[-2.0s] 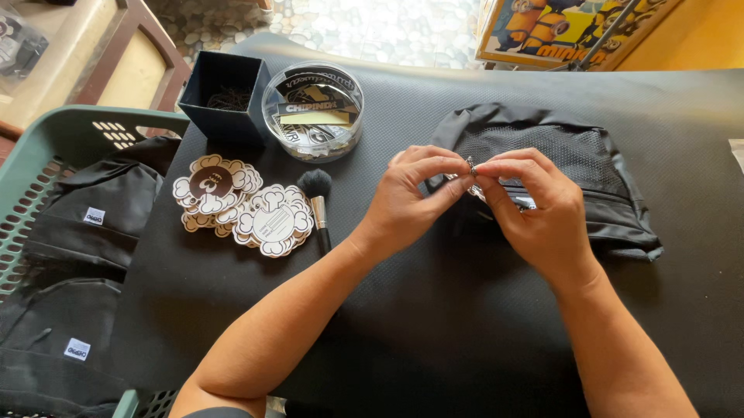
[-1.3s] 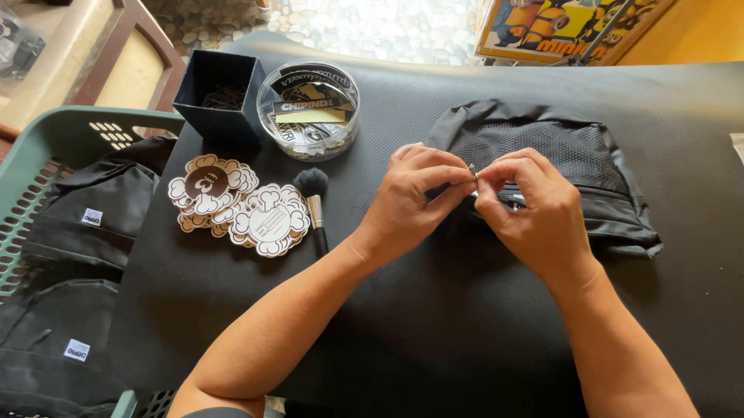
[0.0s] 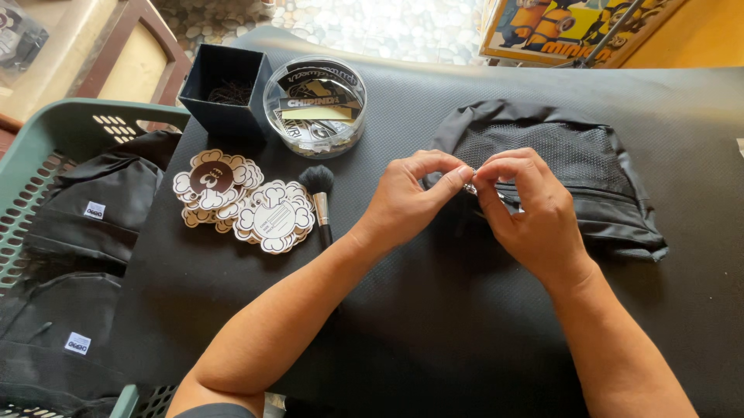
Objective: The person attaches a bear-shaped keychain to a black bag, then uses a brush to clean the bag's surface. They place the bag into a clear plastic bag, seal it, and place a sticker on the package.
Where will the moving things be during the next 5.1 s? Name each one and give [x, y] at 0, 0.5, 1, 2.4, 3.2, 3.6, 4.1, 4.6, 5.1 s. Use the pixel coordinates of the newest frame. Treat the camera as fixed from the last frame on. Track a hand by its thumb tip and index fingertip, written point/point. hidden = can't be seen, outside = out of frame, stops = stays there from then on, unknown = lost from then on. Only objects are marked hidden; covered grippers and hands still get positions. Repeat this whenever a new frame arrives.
brown and white bear-shaped keychain tag: [474, 189] [477, 189] [477, 192] [479, 202] [483, 205] [483, 204] [481, 206] stops
left hand: [467, 173]/[471, 173] [471, 171]/[476, 174] [476, 178]/[477, 180] [479, 194]/[480, 182] [487, 194]/[486, 182] [483, 194]/[479, 184] [486, 192]/[485, 182] [491, 192]/[490, 182] [484, 191]/[481, 182]
right hand: [478, 176]/[479, 172] [483, 174]/[482, 170] [482, 180]/[486, 177] [491, 184]/[495, 183] [491, 186]/[495, 187] [490, 187]/[494, 187] [495, 182]/[499, 184] stops

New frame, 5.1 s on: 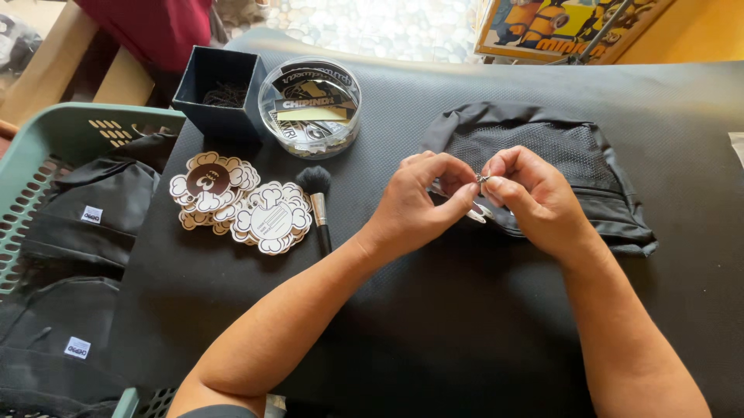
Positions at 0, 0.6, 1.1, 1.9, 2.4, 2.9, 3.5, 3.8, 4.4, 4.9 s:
brown and white bear-shaped keychain tag: [474, 209] [473, 209] [469, 211] [464, 205] [462, 202] [461, 208] [464, 209] [464, 208] [458, 210] [458, 214]
left hand: [479, 189]/[475, 180] [479, 191]/[475, 184] [479, 184]/[476, 175] [468, 174]/[466, 167] [463, 169]/[462, 168] [464, 174]/[460, 168] [468, 181]/[463, 174] [464, 180]/[460, 176] [463, 176]/[462, 173] [453, 192]/[451, 187]
right hand: [492, 178]/[491, 177] [488, 180]/[489, 180] [488, 178]/[487, 176] [450, 188]/[453, 192] [445, 192]/[451, 199] [462, 192]/[465, 185] [473, 170]/[474, 172] [476, 170]/[472, 167] [451, 196]/[454, 197] [467, 243]/[470, 178]

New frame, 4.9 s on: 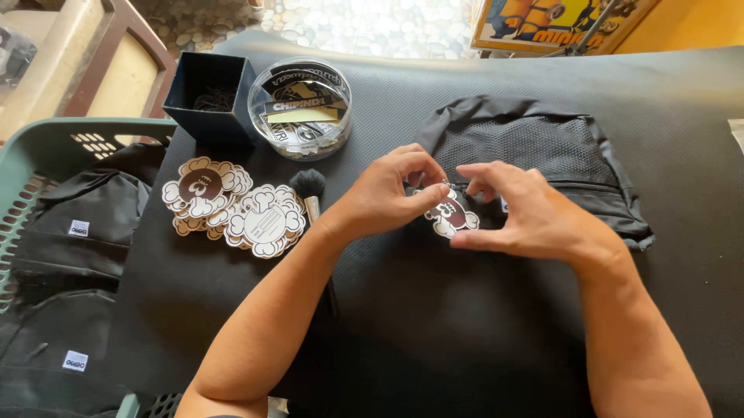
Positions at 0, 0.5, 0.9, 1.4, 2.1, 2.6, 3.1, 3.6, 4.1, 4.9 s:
black zippered bag with mesh pocket: [530, 171] [530, 171] [530, 171] [530, 171] [530, 171] [530, 171] [530, 171] [530, 171] [526, 175] [548, 238]
brown and white bear-shaped keychain tag: [450, 212] [457, 195] [457, 178] [451, 168] [441, 182] stops
black makeup brush: [314, 215] [314, 215] [314, 215] [314, 215] [314, 215] [314, 215] [358, 229] [417, 248] [713, 251] [737, 355]
left hand: [444, 190]/[442, 185] [442, 195]/[440, 192] [438, 172]/[434, 148] [437, 165]/[432, 161] [426, 144]/[414, 150] [391, 108]/[390, 121] [402, 122]/[400, 129] [413, 145]/[404, 137] [427, 166]/[417, 146] [473, 209]/[442, 189]
right hand: [460, 242]/[462, 175] [454, 242]/[453, 163] [460, 224]/[455, 145] [486, 195]/[476, 146] [458, 176]/[463, 161] [364, 291]/[322, 281] [359, 290]/[334, 279] [444, 311]/[418, 305] [715, 260]/[693, 240] [613, 340]/[611, 307]

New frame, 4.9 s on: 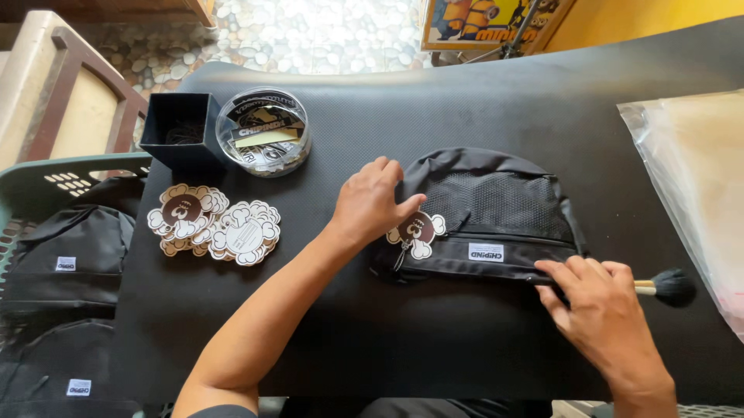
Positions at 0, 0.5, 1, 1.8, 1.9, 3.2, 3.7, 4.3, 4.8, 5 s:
brown and white bear-shaped keychain tag: [415, 228] [415, 228] [415, 228] [415, 228] [415, 228] [423, 260] [414, 226] stops
black makeup brush: [622, 286] [574, 215] [525, 191] [584, 201] [535, 202] [555, 226] [531, 196] [578, 282] [631, 258] [674, 224]
left hand: [422, 200]/[395, 186] [426, 176]/[408, 170] [419, 169]/[412, 173] [421, 170]/[410, 179] [423, 173]/[411, 176] [424, 234]/[428, 232] [431, 207]/[424, 198] [439, 214]/[426, 199] [431, 263]/[417, 202] [422, 282]/[400, 218]
right hand: [542, 290]/[538, 265] [575, 245]/[579, 222] [522, 205]/[524, 189] [590, 206]/[591, 197] [533, 219]/[534, 208] [570, 242]/[568, 228] [527, 208]/[530, 192] [617, 285]/[599, 284] [654, 271]/[640, 260] [669, 240]/[670, 226]

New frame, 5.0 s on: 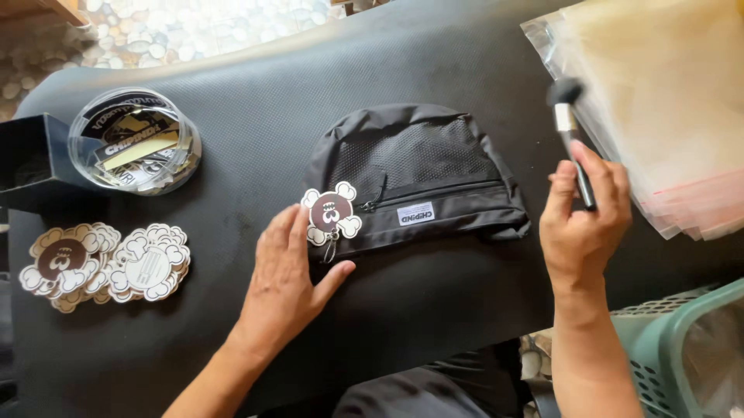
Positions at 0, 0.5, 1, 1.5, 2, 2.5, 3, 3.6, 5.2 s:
black zippered bag with mesh pocket: [413, 178] [413, 178] [413, 178] [413, 178] [413, 178] [413, 178] [413, 178] [408, 179] [447, 195]
black makeup brush: [573, 145] [370, 155] [413, 119] [420, 169] [500, 218] [459, 170] [597, 148] [585, 241] hidden
left hand: [349, 265]/[306, 206] [350, 269]/[304, 216] [349, 268]/[306, 216] [350, 267]/[305, 215] [346, 267]/[305, 218] [346, 268]/[298, 216] [347, 269]/[311, 221] [319, 278]/[317, 234] [281, 202]/[263, 190]
right hand: [572, 163]/[572, 148] [382, 163]/[375, 150] [415, 121]/[409, 115] [421, 179]/[412, 166] [519, 221]/[510, 220] [467, 191]/[463, 167] [599, 149]/[597, 148] [515, 236]/[512, 206] [605, 89]/[601, 73]

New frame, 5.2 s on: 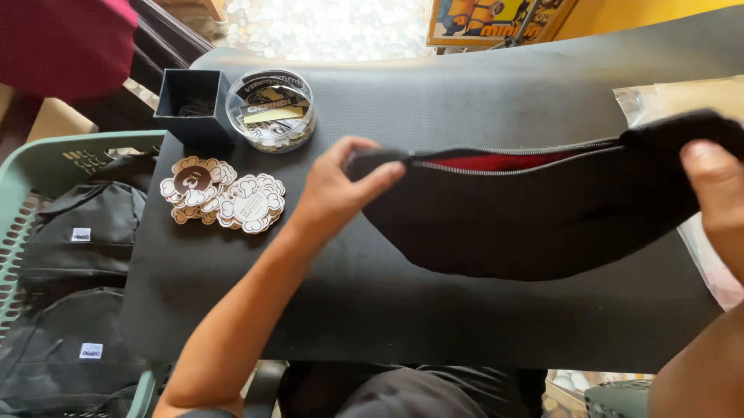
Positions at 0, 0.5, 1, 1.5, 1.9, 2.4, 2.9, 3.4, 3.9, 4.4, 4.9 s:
black zippered bag with mesh pocket: [529, 207] [458, 204] [482, 223] [479, 219] [479, 219] [475, 216] [471, 214] [476, 213] [478, 215] [475, 215] [481, 215]
black makeup brush: hidden [660, 285] [633, 233] [530, 142] [554, 165] [479, 165] [475, 221] [515, 233] [624, 253] [541, 209] [515, 152]
left hand: [399, 169]/[382, 159] [489, 100]/[450, 87] [532, 139]/[503, 123] [440, 153]/[429, 138] [436, 149]/[429, 142] [420, 125]/[424, 142] [418, 124]/[410, 151] [429, 144]/[427, 140] [429, 146]/[427, 141] [428, 144]/[428, 141] [429, 130]/[426, 146]
right hand: [700, 144]/[698, 132] [570, 265]/[605, 282] [635, 219]/[624, 217] [536, 155]/[531, 138] [562, 166]/[553, 157] [486, 167]/[479, 173] [483, 203]/[468, 220] [531, 226]/[510, 234] [655, 252]/[639, 257] [557, 204]/[545, 208] [523, 151]/[517, 149]

